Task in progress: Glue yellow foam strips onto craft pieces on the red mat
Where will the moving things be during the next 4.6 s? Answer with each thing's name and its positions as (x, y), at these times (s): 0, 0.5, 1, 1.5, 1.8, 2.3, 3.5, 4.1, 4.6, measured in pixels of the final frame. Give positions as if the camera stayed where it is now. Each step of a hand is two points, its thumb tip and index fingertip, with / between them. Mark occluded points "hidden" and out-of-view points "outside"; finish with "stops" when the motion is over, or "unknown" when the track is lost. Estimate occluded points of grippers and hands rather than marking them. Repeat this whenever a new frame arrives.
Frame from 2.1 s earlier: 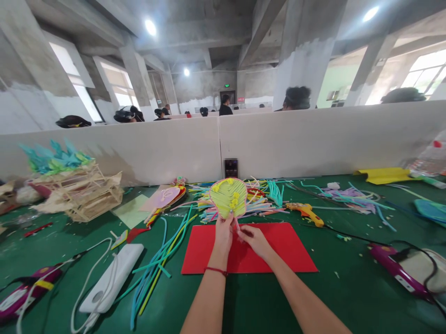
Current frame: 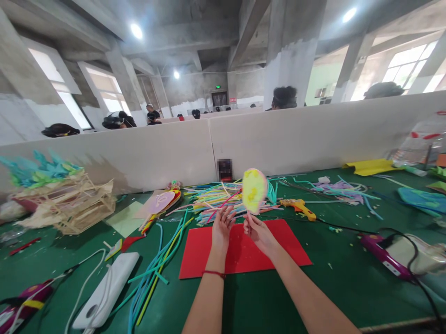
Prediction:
yellow and teal handmade fan: (254, 190) (243, 191) (243, 191) (243, 194) (229, 200) (227, 204) (221, 223) (223, 219) (222, 220)
left hand: (219, 209)/(226, 206) (221, 209)/(226, 208) (221, 209)/(226, 208) (218, 210)/(226, 206) (203, 210)/(215, 203) (193, 180)/(203, 178) (200, 191)/(208, 191) stops
right hand: (248, 218)/(244, 217) (244, 220)/(241, 223) (245, 221)/(244, 225) (245, 220)/(244, 223) (244, 220)/(242, 226) (244, 220)/(242, 227) (240, 230)/(242, 238) (240, 227)/(242, 235) (238, 230)/(239, 238)

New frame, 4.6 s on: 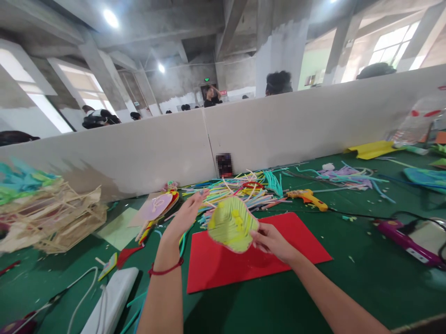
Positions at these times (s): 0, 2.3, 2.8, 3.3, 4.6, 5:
yellow and teal handmade fan: (233, 225) hidden (153, 205) stops
pale yellow pipe cleaner: hidden hidden hidden hidden (225, 185) (216, 176)
right hand: (249, 232)/(250, 240) (243, 234)/(241, 237) (242, 235)/(241, 238) (244, 235)/(241, 238) stops

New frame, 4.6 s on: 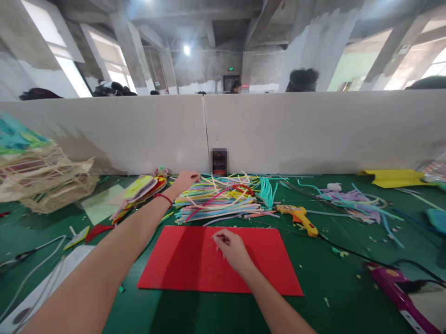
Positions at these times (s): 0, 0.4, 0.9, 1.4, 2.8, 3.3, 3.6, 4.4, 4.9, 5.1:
pale yellow pipe cleaner: (213, 183) (204, 171) (244, 110) (247, 219) (258, 225) (264, 225) (266, 224) (272, 226) (277, 224) (273, 229)
left hand: (198, 176)/(199, 181) (181, 150)/(184, 153) (184, 129)/(192, 136) (212, 229)/(215, 231) (212, 239)/(213, 234) (211, 242)/(211, 231) (212, 245)/(210, 239) (209, 240)/(208, 240) (211, 240)/(210, 235) (213, 241)/(215, 235)
right hand: (215, 237)/(213, 241) (215, 237)/(213, 240) (215, 234)/(214, 234) (245, 214)/(238, 222) (237, 224)/(237, 235) (242, 223)/(238, 231) (244, 223)/(241, 232) (235, 232)/(235, 239) (235, 232)/(236, 238) (238, 229)/(237, 239)

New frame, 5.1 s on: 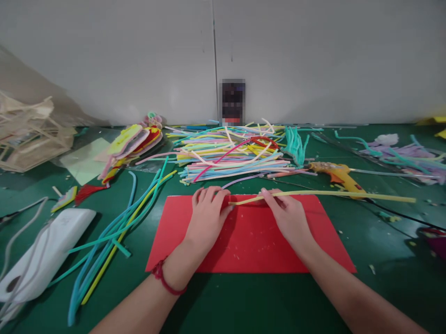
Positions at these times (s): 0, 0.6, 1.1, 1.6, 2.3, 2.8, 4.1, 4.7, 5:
pale yellow pipe cleaner: (317, 192) (290, 173) (271, 175) (271, 175) (269, 172) (296, 178) (292, 176) (314, 180) (295, 181)
left hand: (228, 204)/(229, 196) (251, 225)/(249, 225) (258, 245)/(257, 253) (264, 249)/(257, 250) (257, 242)/(259, 248) (252, 220)/(251, 229) (255, 225)/(252, 241) (251, 219)/(250, 239) (249, 217)/(254, 236)
right hand: (263, 191)/(258, 202) (271, 186)/(269, 201) (258, 196)/(264, 212) (259, 196)/(263, 210) (259, 194)/(264, 209) (283, 182)/(275, 192) (271, 187)/(267, 199) (272, 192)/(264, 197) (272, 192)/(266, 201)

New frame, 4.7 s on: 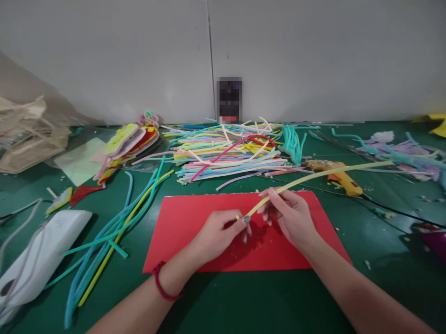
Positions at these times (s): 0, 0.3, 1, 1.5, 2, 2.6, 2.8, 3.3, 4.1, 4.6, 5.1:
pale yellow pipe cleaner: (310, 177) (291, 179) (311, 172) (309, 172) (299, 171) (296, 166) (277, 175) (277, 180) (273, 183) (275, 184) (262, 176)
scissors with yellow and red handles: (257, 142) (257, 142) (257, 142) (257, 142) (257, 142) (257, 142) (257, 142) (251, 139) (252, 123) (305, 86) (281, 195)
left hand: (248, 218)/(247, 238) (246, 216)/(251, 234) (242, 210)/(245, 228) (242, 212)/(242, 226) (238, 213)/(239, 221) (242, 218)/(247, 214) (241, 220)/(247, 214) (239, 218)/(246, 214) (236, 218)/(246, 213) (234, 214)/(245, 213) (218, 197)/(224, 195)
right hand: (269, 191)/(261, 196) (268, 190)/(262, 200) (270, 188)/(263, 198) (268, 189)/(262, 197) (262, 189)/(260, 198) (257, 186)/(258, 197) (257, 187)/(259, 202) (255, 138)/(255, 137) (252, 132)/(253, 120) (281, 105)/(290, 91) (262, 194)/(258, 191)

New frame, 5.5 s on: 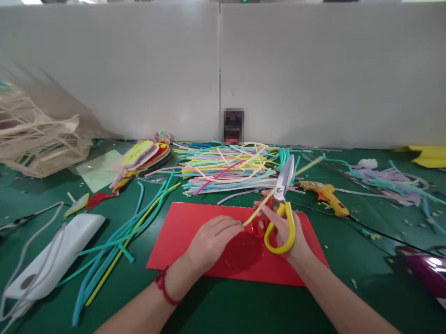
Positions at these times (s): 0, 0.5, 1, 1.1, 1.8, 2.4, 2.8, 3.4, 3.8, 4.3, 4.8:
pale yellow pipe cleaner: (280, 187) (291, 189) (288, 191) (288, 190) (244, 163) (260, 180) (276, 193) (265, 193) (262, 193) stops
scissors with yellow and red handles: (280, 199) (288, 196) (284, 198) (284, 198) (271, 207) (261, 228) (262, 229) (260, 229) (259, 227) (262, 206) (257, 174)
left hand: (236, 234)/(247, 231) (217, 213)/(222, 202) (239, 221)/(240, 235) (238, 219)/(239, 234) (205, 197)/(210, 205) (216, 203)/(223, 214) (224, 208)/(229, 221) (225, 209)/(228, 223) (226, 209)/(228, 222) (226, 209)/(229, 220) (228, 212)/(231, 224)
right hand: (261, 204)/(264, 195) (266, 201)/(273, 192) (262, 204)/(271, 192) (262, 205)/(270, 193) (277, 221)/(260, 210) (263, 252)/(255, 234) (261, 251)/(254, 235) (258, 251)/(252, 239) (254, 246)/(251, 235) (266, 216)/(264, 198) (254, 177)/(252, 176)

